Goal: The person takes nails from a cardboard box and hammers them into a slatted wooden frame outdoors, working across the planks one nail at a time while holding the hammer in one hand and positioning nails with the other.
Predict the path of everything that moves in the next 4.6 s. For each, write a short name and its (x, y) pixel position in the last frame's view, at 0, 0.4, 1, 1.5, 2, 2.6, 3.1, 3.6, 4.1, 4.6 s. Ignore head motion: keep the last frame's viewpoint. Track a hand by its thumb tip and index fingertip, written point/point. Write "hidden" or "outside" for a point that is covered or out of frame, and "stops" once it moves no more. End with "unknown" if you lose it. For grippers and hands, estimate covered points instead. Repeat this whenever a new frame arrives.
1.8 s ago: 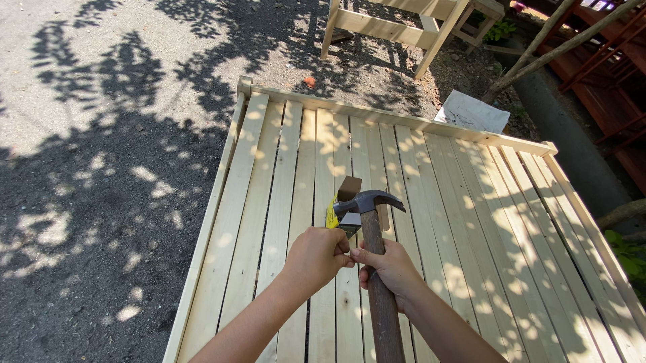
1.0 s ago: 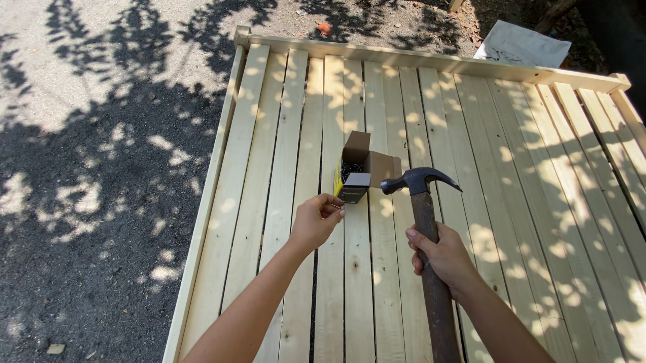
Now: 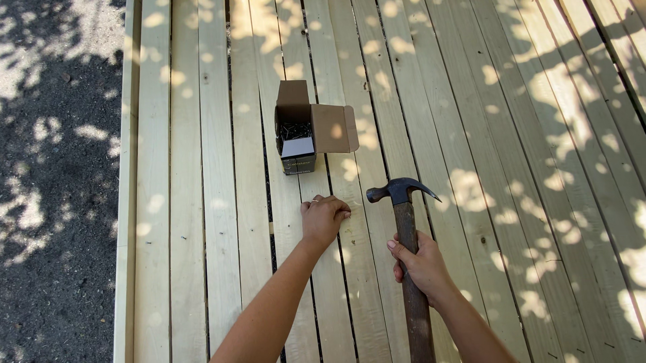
claw hammer with wooden handle: (410, 247) (408, 248) (405, 250) (400, 256) (396, 259) (403, 252) (402, 251) (392, 253) (401, 236) (400, 216)
left hand: (349, 214)/(346, 214) (349, 213)/(347, 214) (351, 215)/(350, 217) (350, 220)/(347, 201) (351, 218)/(349, 197) (353, 226)/(345, 202) (352, 243)/(344, 200) (352, 242)/(343, 200) (353, 237)/(343, 199) (350, 218)/(354, 212)
right hand: (389, 242)/(395, 242) (388, 245)/(393, 243) (385, 249)/(392, 249) (391, 256)/(395, 264) (388, 259)/(394, 262) (394, 252)/(398, 261) (392, 253)/(398, 256) (385, 252)/(393, 255) (392, 232)/(398, 244) (391, 213)/(403, 227)

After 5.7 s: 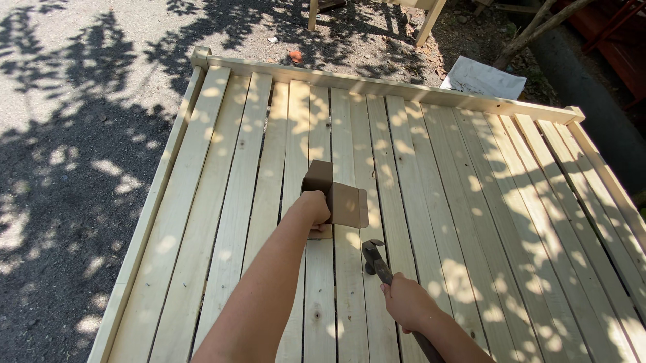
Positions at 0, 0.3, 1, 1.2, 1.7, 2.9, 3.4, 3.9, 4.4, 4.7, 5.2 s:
claw hammer with wooden handle: (395, 290) (396, 288) (405, 307) (414, 332) (433, 347) (435, 353) (435, 350) (435, 350) (432, 359) (429, 359) (434, 353)
small metal nail: hidden hidden (331, 196) (354, 220) (362, 279) (367, 292) (371, 291) (370, 298) stops
left hand: (320, 216)/(324, 217) (326, 206)/(325, 203) (334, 195)/(328, 191) (355, 221)/(354, 215) (366, 281)/(363, 275) (366, 293)/(366, 292) (368, 296)/(372, 290) (365, 299)/(368, 280) (366, 300)/(367, 279) (366, 300)/(367, 279) (369, 318)/(360, 277)
right hand: (383, 282)/(395, 294) (386, 284)/(396, 297) (383, 285)/(393, 299) (392, 291)/(395, 309) (409, 316)/(406, 331) (412, 325)/(408, 342) (410, 327)/(410, 345) (409, 330)/(411, 345) (407, 346)/(411, 354) (406, 346)/(411, 354) (412, 346)/(415, 347)

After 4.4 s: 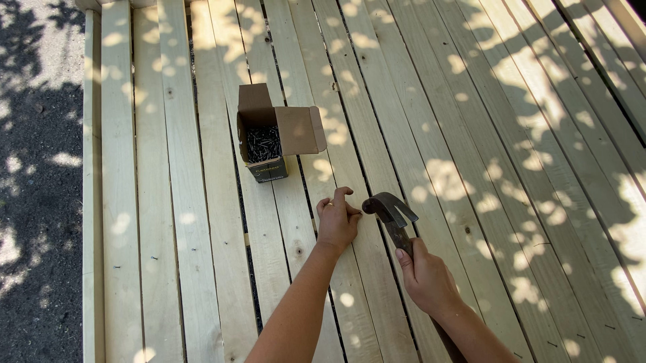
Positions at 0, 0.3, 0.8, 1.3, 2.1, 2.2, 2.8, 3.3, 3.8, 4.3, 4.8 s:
claw hammer with wooden handle: (411, 258) (410, 259) (415, 254) (402, 258) (407, 238) (401, 252) (414, 196) (412, 208) (417, 192) stops
left hand: (356, 216)/(352, 195) (356, 216)/(352, 195) (361, 232)/(344, 195) (361, 237)/(346, 191) (298, 220)/(307, 194) (300, 225)/(312, 203) (344, 212)/(350, 190) (342, 197)/(348, 180) (352, 217)/(348, 191) (355, 232)/(347, 200) (352, 232)/(345, 202)
right hand: (400, 249)/(407, 255) (399, 250)/(407, 255) (404, 248)/(408, 248) (395, 246)/(404, 251) (397, 229)/(404, 243) (391, 241)/(400, 250) (404, 195)/(420, 189) (397, 213)/(419, 197) (396, 223)/(418, 205) (399, 231)/(417, 214) (396, 232)/(412, 212)

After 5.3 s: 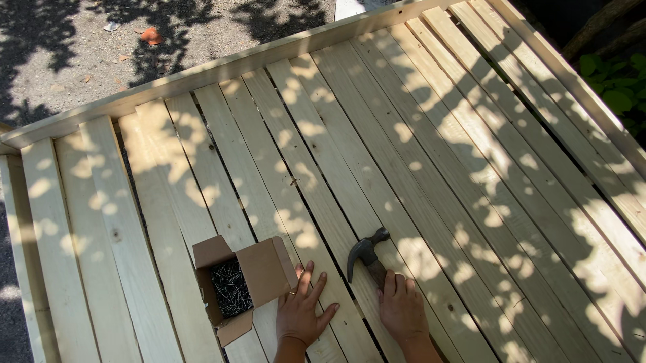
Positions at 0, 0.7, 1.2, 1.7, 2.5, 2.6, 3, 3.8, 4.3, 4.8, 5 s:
claw hammer with wooden handle: (394, 292) (394, 292) (394, 292) (394, 292) (394, 292) (394, 292) (394, 292) (394, 292) (394, 292) (381, 282) (377, 283)
left hand: (335, 304)/(324, 273) (336, 304)/(324, 274) (334, 304)/(322, 273) (333, 302)/(321, 274) (332, 302)/(321, 273) (333, 303)/(322, 273) (334, 301)/(322, 272) (321, 294)/(322, 272) stops
right hand: (378, 293)/(391, 269) (376, 254)/(387, 236) (374, 253)/(385, 235) (373, 253)/(386, 235) (374, 252)/(387, 235) (374, 251)/(388, 234) (374, 250)/(388, 233) (373, 261)/(388, 244) (375, 261)/(390, 243) (364, 272)/(383, 255) (362, 274)/(383, 257)

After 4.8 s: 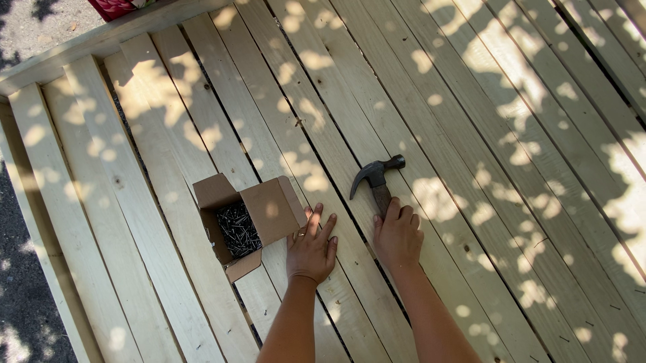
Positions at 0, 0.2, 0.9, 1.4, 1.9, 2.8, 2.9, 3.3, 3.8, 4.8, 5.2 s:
claw hammer with wooden handle: (394, 225) (390, 226) (390, 220) (390, 220) (390, 220) (390, 220) (390, 220) (394, 222) (415, 286) (422, 288) (414, 296)
small metal nail: hidden hidden hidden hidden hidden hidden hidden (306, 228) (383, 261) (380, 267) (368, 229)
left hand: (334, 237)/(334, 216) (334, 237)/(334, 215) (336, 237)/(336, 215) (341, 237)/(346, 218) (243, 201)/(246, 195) (247, 221)/(247, 218) (247, 226)/(243, 227) (303, 232)/(302, 222) (379, 258)/(376, 260) (384, 264)/(381, 262) (370, 229)/(369, 225)
right hand: (376, 217)/(396, 199) (373, 219)/(395, 202) (375, 213)/(396, 198) (376, 211)/(396, 196) (375, 212)/(396, 195) (373, 212)/(395, 195) (374, 212)/(396, 196) (378, 213)/(395, 197) (395, 263)/(405, 251) (401, 269)/(406, 258) (400, 276)/(402, 271)

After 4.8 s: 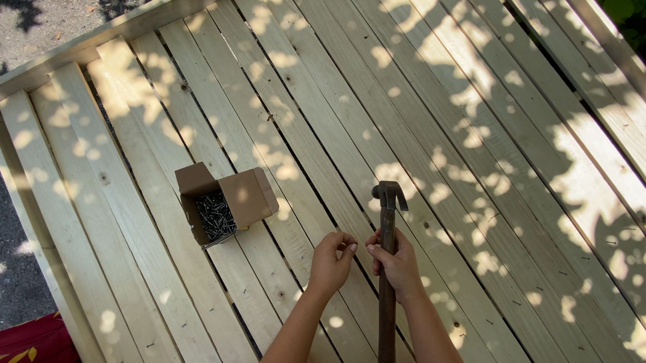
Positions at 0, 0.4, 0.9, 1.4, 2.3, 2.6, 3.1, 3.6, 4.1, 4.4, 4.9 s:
claw hammer with wooden handle: (388, 262) (384, 272) (376, 277) (376, 277) (375, 276) (374, 277) (374, 276) (377, 279) (385, 285) (380, 285) (374, 286)
small metal nail: (352, 247) (343, 214) (350, 225) (350, 222) (350, 223) (349, 227) stops
left hand: (356, 244)/(353, 242) (345, 214)/(343, 210) (350, 226)/(349, 222) (351, 221)/(348, 220) (351, 223)/(351, 222) (350, 225)/(349, 224) (350, 226)/(351, 225) (353, 229)/(345, 202) stops
right hand: (369, 246)/(375, 237) (371, 255)/(374, 250) (367, 261)/(369, 256) (368, 262)/(368, 257) (366, 261)/(367, 257) (366, 261)/(367, 256) (366, 261)/(367, 257) (362, 260)/(364, 258) (373, 269)/(376, 279) (366, 264)/(372, 274) (363, 262)/(368, 274)

